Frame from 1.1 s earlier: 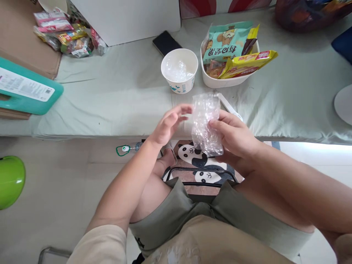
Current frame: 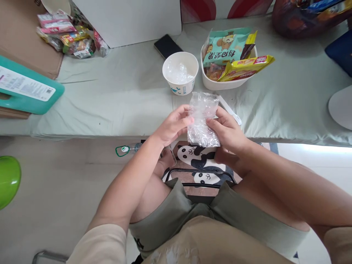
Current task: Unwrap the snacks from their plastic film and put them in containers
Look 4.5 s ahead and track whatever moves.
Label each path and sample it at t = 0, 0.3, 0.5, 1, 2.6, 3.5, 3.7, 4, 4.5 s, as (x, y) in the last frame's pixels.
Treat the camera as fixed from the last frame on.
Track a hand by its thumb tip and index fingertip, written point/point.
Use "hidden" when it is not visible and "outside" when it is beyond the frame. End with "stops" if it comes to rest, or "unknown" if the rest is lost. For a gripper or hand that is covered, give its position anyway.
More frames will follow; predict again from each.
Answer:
folded clear plastic film: (203, 120) (203, 129) (198, 125) (198, 101) (173, 55) (197, 59) (212, 48) (242, 25) (258, 22)
white paper cup with teal print: (180, 73) (180, 73) (180, 73) (180, 73) (180, 73) (198, 59) (212, 50) (241, 29) (263, 24)
white tub of snack packets: (229, 60) (229, 60) (229, 60) (229, 60) (228, 57) (238, 60) (256, 60) (273, 70) (308, 48)
left hand: (197, 122)/(193, 116) (193, 115)/(194, 121) (199, 123)/(194, 118) (195, 105)/(188, 94) (165, 37)/(163, 35) (201, 79)/(198, 63) (212, 68)/(211, 53) (239, 48)/(237, 35) (257, 43)/(255, 31)
right hand: (205, 119)/(202, 115) (211, 118)/(206, 123) (202, 119)/(202, 121) (202, 106)/(206, 93) (224, 86)/(218, 83) (233, 83)/(238, 83) (249, 86)/(252, 87) (269, 97)/(273, 99) (285, 79)/(296, 73)

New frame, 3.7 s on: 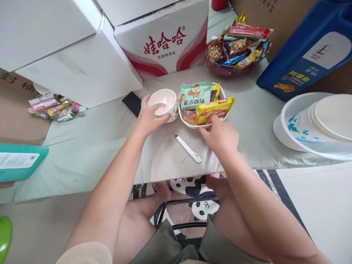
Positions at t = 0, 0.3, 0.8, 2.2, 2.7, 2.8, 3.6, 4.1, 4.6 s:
folded clear plastic film: (163, 104) (183, 83) (193, 80) (237, 68) (232, 58) (231, 56) hidden hidden hidden
white paper cup with teal print: (164, 106) (183, 86) (194, 83) (232, 67) (228, 55) (227, 52) (228, 64) stops
white tub of snack packets: (203, 105) (219, 111) (241, 91) hidden (219, 37) stops
pile of film-wrapped colorful snacks: (52, 107) (52, 107) (52, 107) (52, 107) (52, 107) (52, 107) (52, 107) (53, 111) (66, 108)
red and white snack packets: (78, 109) (78, 109) (78, 109) (78, 109) (78, 109) (78, 109) (78, 109) (87, 111) (95, 112)
left hand: (168, 118)/(165, 107) (187, 97)/(183, 88) (200, 93)/(196, 84) (238, 81)/(231, 74) unknown
right hand: (201, 128)/(206, 126) (220, 135)/(226, 135) (230, 118)/(238, 110) unknown

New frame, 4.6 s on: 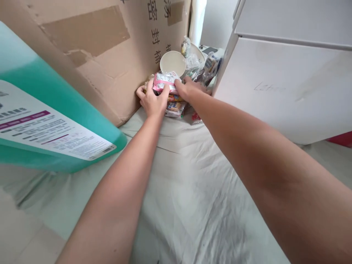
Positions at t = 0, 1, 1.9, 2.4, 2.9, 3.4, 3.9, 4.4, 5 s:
pile of film-wrapped colorful snacks: (168, 92) (164, 131) (171, 136) stops
red and white snack packets: (196, 115) (197, 160) (213, 155) stops
white paper cup with teal print: (173, 64) (173, 64) (176, 92) (258, 150) (278, 171) (233, 149) stops
large paper bowl with teal print: hidden hidden (173, 61) (170, 70) (172, 69) hidden outside outside outside
clear plastic bowl: (193, 56) (193, 56) (193, 56) (175, 66) (166, 56) outside outside outside outside
left hand: (165, 89)/(156, 80) (161, 133)/(150, 104) (178, 101)/(176, 87) (177, 98)/(174, 91) (202, 86)/(196, 82) unknown
right hand: (176, 79)/(186, 82) (185, 118)/(183, 113) (173, 110)/(175, 112) (286, 192)/(271, 200) (304, 221)/(298, 224) outside outside outside outside

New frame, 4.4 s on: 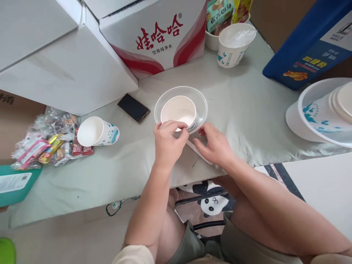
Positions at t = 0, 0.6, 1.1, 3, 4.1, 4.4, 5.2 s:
white utility knife: (198, 152) (198, 152) (198, 152) (198, 152) (198, 152) (198, 152) (137, 189)
large paper bowl with teal print: (179, 114) (175, 113) (132, 124) outside outside outside hidden
clear plastic bowl: (182, 109) (190, 99) stops
left hand: (182, 128)/(188, 129) (172, 124)/(177, 122) (136, 143)/(140, 140) outside outside (240, 126)/(254, 132) (93, 170)/(93, 171)
right hand: (196, 139)/(197, 135) (196, 139)/(199, 131) (193, 125)/(192, 122) (301, 114)/(297, 108) outside/(331, 116) (271, 119)/(265, 134) (129, 197)/(140, 196)

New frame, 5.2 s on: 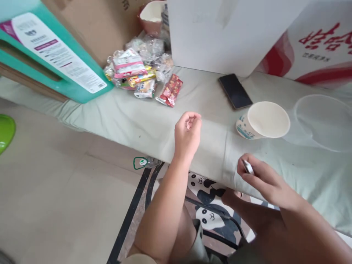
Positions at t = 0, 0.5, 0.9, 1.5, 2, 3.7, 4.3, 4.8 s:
white utility knife: (248, 167) (167, 81) (218, 106) (299, 164) (314, 170) (280, 174) (285, 160) (294, 171)
red and white snack packets: (171, 90) (168, 99) (204, 111) (243, 154) (255, 147) hidden (244, 155) (258, 160)
clear plastic film wrapper: hidden hidden (198, 108) (252, 151) (264, 145) hidden (258, 149) (277, 148)
left hand: (198, 119)/(200, 120) (174, 113)/(174, 117) (187, 112)/(185, 114) (261, 151)/(249, 140) (276, 151)/(258, 135) unknown
right hand: (239, 170)/(247, 176) (161, 91)/(171, 83) (201, 121)/(211, 110) (284, 160)/(274, 157) (319, 163)/(296, 168) (272, 163)/(264, 177) (275, 162)/(276, 150) (302, 157)/(301, 152)

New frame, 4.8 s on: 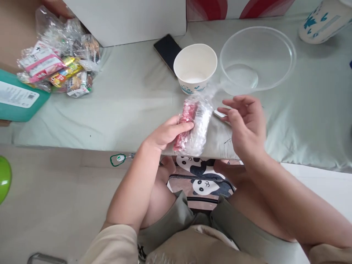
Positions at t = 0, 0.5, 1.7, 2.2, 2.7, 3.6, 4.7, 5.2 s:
red and white snack packets: (193, 128) (187, 120) (175, 132) (163, 134) (160, 134) (178, 126) (243, 66) (243, 66)
clear plastic film wrapper: (201, 110) (185, 96) (172, 109) (172, 134) (159, 120) (113, 117) (159, 126) (162, 129)
left hand: (198, 124)/(198, 124) (180, 98)/(188, 106) (182, 128)/(178, 128) (151, 130)/(143, 125) (141, 138)/(138, 141) (73, 124)/(104, 127) (136, 113)/(136, 124) (140, 114)/(140, 123)
right hand: (226, 111)/(228, 106) (213, 130)/(207, 133) (186, 144)/(189, 148) (201, 130)/(197, 122) (170, 139)/(167, 129) (167, 129)/(160, 125) unknown

